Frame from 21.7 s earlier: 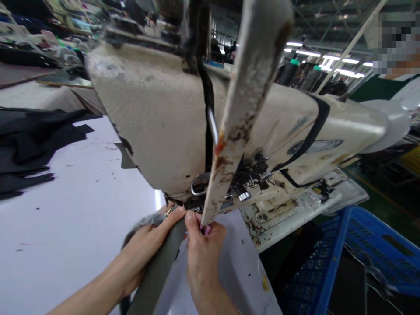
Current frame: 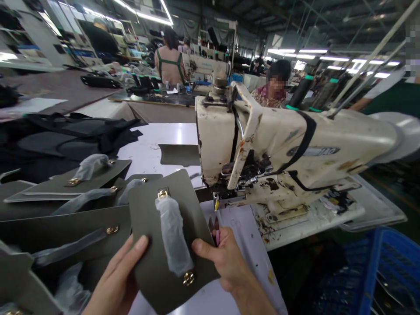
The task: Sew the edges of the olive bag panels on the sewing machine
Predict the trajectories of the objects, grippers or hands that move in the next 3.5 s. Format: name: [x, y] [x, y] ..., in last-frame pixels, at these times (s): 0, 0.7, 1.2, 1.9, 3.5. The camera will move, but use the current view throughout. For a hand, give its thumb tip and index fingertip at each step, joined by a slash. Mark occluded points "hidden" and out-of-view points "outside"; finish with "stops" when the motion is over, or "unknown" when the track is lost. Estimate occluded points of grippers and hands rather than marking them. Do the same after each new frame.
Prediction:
olive bag panel with wrapped handle: [172, 238] [181, 199] [179, 190] [182, 184] [184, 176]
pink thread snips: [215, 231] [229, 228] [228, 221] [227, 216] hidden
left hand: [150, 236]/[152, 226] [183, 197]/[177, 186] [182, 196]/[179, 189] [187, 181]/[183, 175] [190, 172]/[186, 168]
right hand: [190, 247]/[188, 238] [208, 230]/[208, 233] [212, 215]/[225, 235] [214, 204]/[205, 220] unknown

